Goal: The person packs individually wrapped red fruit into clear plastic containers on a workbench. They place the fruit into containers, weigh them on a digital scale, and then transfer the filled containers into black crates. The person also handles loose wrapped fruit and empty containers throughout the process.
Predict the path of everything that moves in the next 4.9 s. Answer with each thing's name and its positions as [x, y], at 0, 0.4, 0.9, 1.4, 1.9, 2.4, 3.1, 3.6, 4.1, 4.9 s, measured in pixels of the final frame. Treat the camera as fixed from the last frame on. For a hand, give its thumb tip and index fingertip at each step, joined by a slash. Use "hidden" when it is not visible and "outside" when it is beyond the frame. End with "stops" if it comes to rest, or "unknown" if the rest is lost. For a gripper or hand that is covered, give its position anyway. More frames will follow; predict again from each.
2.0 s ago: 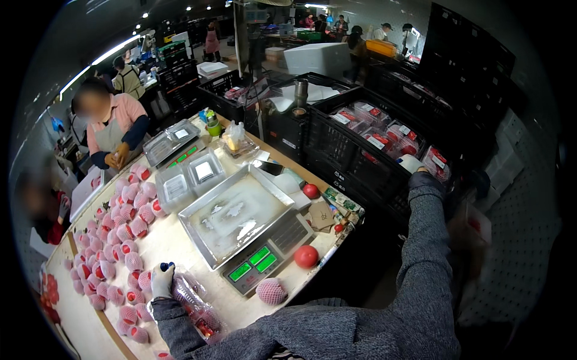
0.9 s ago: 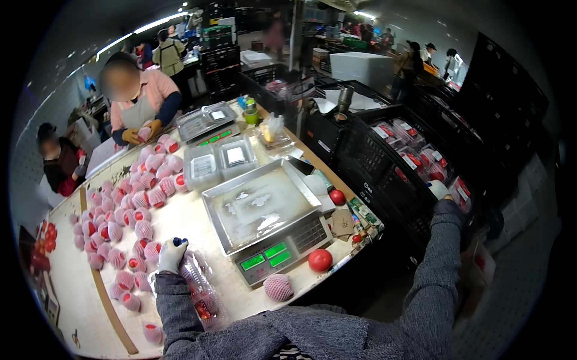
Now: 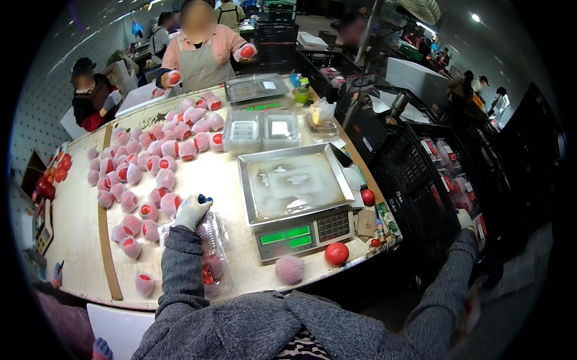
left hand: [209, 202]/[202, 201] [207, 201]/[199, 200] [195, 198]/[190, 199] [192, 196]/[185, 193] [194, 198]/[189, 197] [196, 197]/[190, 197] [206, 201]/[200, 202] [207, 203]/[199, 203] [204, 199]/[197, 199] [200, 199]/[191, 197]

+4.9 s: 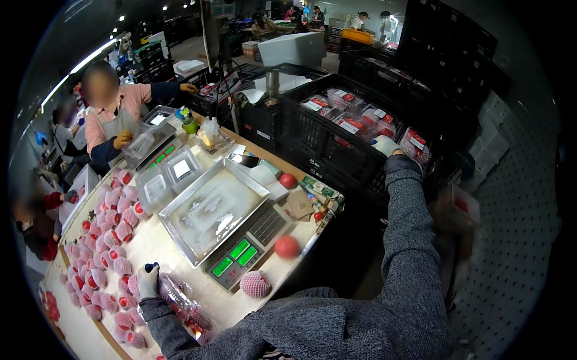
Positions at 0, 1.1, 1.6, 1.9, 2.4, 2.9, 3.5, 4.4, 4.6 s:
left hand: [155, 267]/[149, 269] [159, 270]/[143, 257] [156, 267]/[139, 256] [157, 269]/[142, 259] [161, 270]/[144, 265] [150, 261]/[137, 256] [151, 263]/[149, 265] [174, 342]/[157, 347] [162, 335]/[154, 338]
right hand: [369, 148]/[373, 150] [370, 148]/[372, 146] [369, 148]/[371, 147] [366, 148]/[370, 148] [366, 146]/[370, 144] [365, 146]/[370, 143] [369, 136]/[371, 131] [207, 310]/[195, 291] [212, 308]/[202, 291]

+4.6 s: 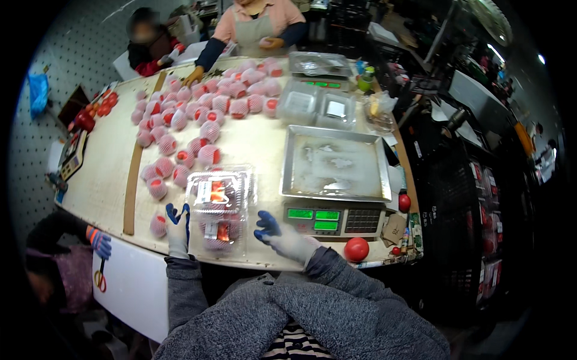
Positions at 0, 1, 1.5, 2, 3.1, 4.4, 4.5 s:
labeled clear clamshell of wrapped fruit: [219, 191] [224, 176] [257, 101] [250, 88] stops
labeled clear clamshell of wrapped fruit: hidden hidden [229, 182] [233, 192] [229, 108] [238, 66] [238, 66]
labeled clear clamshell of wrapped fruit: [219, 232] [219, 232] [219, 232] [219, 232] [219, 232] [219, 210] [217, 188]
left hand: [185, 209]/[175, 204] [201, 199]/[181, 185] [206, 206]/[188, 193] [219, 208]/[204, 201] [188, 160]/[188, 147] [198, 228]/[197, 224] [192, 212]/[195, 208]
right hand: [258, 236]/[262, 214] [252, 190]/[246, 178] [274, 108]/[267, 113] [262, 89]/[275, 89] [266, 113]/[251, 113] [240, 201]/[254, 179] [239, 183]/[254, 158]

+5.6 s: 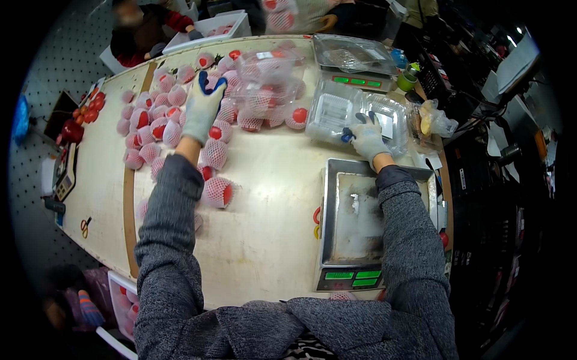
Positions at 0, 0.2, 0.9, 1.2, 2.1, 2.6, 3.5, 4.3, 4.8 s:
labeled clear clamshell of wrapped fruit: [268, 66] [284, 59] stops
clear plastic clamshell with label: [359, 120] [357, 117] [357, 98] [376, 216] [375, 235] [375, 235] [375, 235] [375, 235] [378, 230]
red fruit in foam net: [185, 221] [185, 221] [185, 221] [185, 221] [297, 264] [372, 225] [381, 198] [384, 202] [390, 199]
red fruit in foam net: [170, 275] [170, 275] [170, 275] [170, 275] [170, 275] [191, 253] [372, 234] [371, 234] [381, 233]
red fruit in foam net: [184, 195] [184, 195] [184, 195] [184, 195] [184, 195] [184, 195] hidden [362, 214] [361, 210]
left hand: [223, 85]/[206, 75] [204, 169]/[193, 154] [252, 262]/[247, 254] [252, 259]/[246, 251] [198, 257]/[173, 235] [188, 248]/[184, 231] [217, 181]/[185, 162] [351, 223]/[365, 179] [342, 208]/[348, 190]
right hand: [352, 138]/[349, 130] [353, 131]/[352, 124] [381, 109]/[378, 106] [391, 197]/[387, 187] [315, 264]/[292, 242] [366, 236]/[387, 204] [365, 237]/[385, 206] [369, 237]/[391, 210] [426, 264]/[431, 249]

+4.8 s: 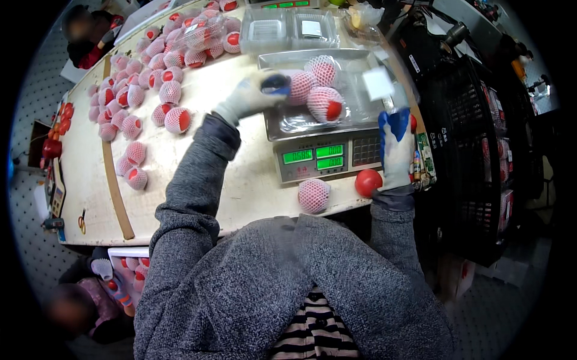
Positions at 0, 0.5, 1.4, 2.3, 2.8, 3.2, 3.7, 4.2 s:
clear plastic clamshell with label: [313, 93] [309, 93] [171, 86] [154, 80] [150, 77] stops
clear plastic clamshell with label: hidden hidden hidden [281, 24] [288, 29] [285, 29] [311, 89] [310, 93]
red fruit in foam net: [136, 178] [136, 178] [136, 178] [136, 178] [136, 178] [136, 178] [136, 178] [170, 139]
left hand: [278, 88]/[278, 72] [276, 62]/[278, 67] [193, 78]/[196, 76] [159, 109]/[161, 113] [180, 129]/[171, 125] [236, 153]/[228, 145] [174, 160]/[150, 164] [176, 153]/[158, 135]
right hand: [383, 122]/[387, 112] [297, 128]/[286, 134] [265, 151]/[255, 145] [282, 38]/[286, 32] [286, 41]/[286, 38] [289, 38]/[289, 36] [329, 88]/[319, 80] [207, 161]/[203, 110]

